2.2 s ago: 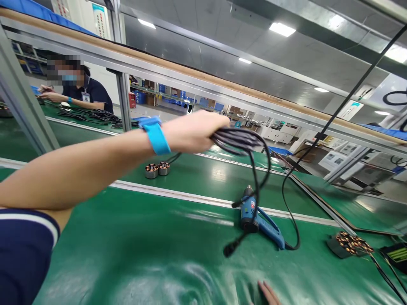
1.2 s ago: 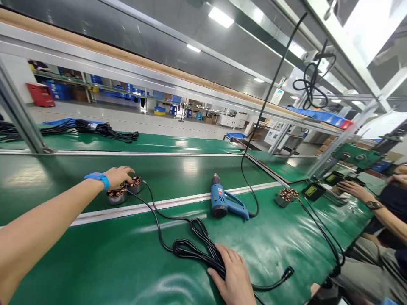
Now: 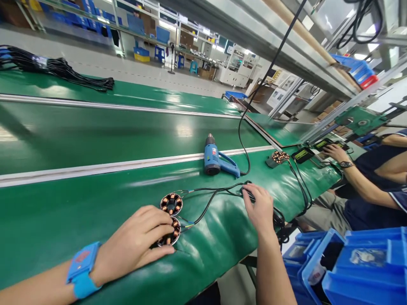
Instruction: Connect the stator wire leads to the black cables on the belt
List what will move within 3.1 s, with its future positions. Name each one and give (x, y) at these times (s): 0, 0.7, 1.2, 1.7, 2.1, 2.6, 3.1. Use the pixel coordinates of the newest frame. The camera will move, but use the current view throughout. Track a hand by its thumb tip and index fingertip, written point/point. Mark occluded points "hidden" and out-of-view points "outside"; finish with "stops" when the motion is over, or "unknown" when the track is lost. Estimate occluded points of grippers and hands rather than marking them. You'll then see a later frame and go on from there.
black cable bundle: (267, 210) (244, 187) stops
copper-wound stator: (171, 204) (173, 203) (173, 203) (174, 204) (172, 202) (174, 195) (172, 191)
left hand: (172, 240)/(175, 229) (174, 206)/(180, 197) (170, 206)/(186, 205) (179, 202)/(185, 192) (170, 206)/(169, 204) (181, 194)/(184, 190) (180, 197)/(179, 194)
right hand: (245, 190)/(243, 185) (221, 170)/(225, 164) (222, 171)/(224, 163) (219, 168)/(220, 161) (189, 178)/(193, 195) (191, 182)/(192, 188) (222, 169)/(219, 161)

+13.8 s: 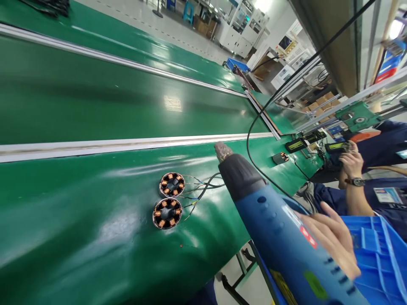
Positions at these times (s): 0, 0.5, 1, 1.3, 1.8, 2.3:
blue heat gun: (286, 237) (216, 132) (211, 143) stops
copper-wound stator: (167, 213) (167, 213) (167, 214) (165, 216) (164, 214) (157, 211)
right hand: (287, 220)/(289, 197) (231, 135)/(223, 122) (225, 159)/(222, 150) (200, 202)/(198, 195) (214, 194)/(217, 179) (219, 185)/(221, 174)

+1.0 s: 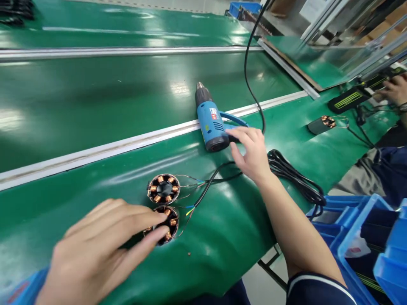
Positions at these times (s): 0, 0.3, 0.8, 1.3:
copper-wound stator: (163, 225) (162, 227) (160, 226) (162, 214)
left hand: (157, 229)/(158, 219) (180, 221)/(183, 216) (170, 225)/(168, 214) (159, 207)/(166, 191)
right hand: (233, 144)/(227, 132) (199, 210)/(195, 202) (219, 195)/(221, 176) (232, 174)/(233, 161)

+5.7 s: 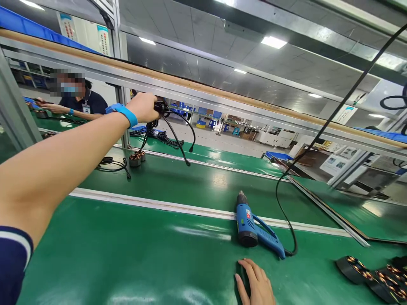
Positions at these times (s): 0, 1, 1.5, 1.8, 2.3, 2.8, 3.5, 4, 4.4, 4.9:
black cable bundle: hidden (247, 151) (227, 282) (235, 287) (253, 300) outside outside stops
copper-wound stator: (134, 161) (134, 161) (134, 161) (168, 182) (168, 194) (193, 275) (195, 276) (193, 281) stops
copper-wound stator: (141, 156) (141, 156) (141, 156) (179, 179) (178, 182) (203, 246) stops
right hand: (237, 275)/(240, 261) (242, 273)/(244, 260) (287, 296)/(280, 282) unknown

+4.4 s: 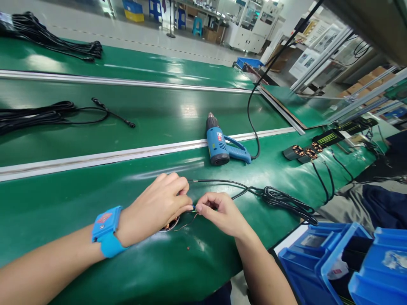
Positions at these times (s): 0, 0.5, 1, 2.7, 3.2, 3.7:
black cable bundle: (38, 116) (38, 116) (38, 116) (102, 113) (17, 28) hidden
left hand: (192, 204)/(184, 206) (189, 208)/(188, 205) (181, 197)/(179, 188) (125, 125)/(120, 108) (48, 60)/(57, 50) unknown
right hand: (195, 206)/(196, 212) (195, 205)/(197, 212) (206, 176)/(202, 178) (195, 174)/(193, 174) (193, 176)/(193, 176) (197, 175)/(195, 171)

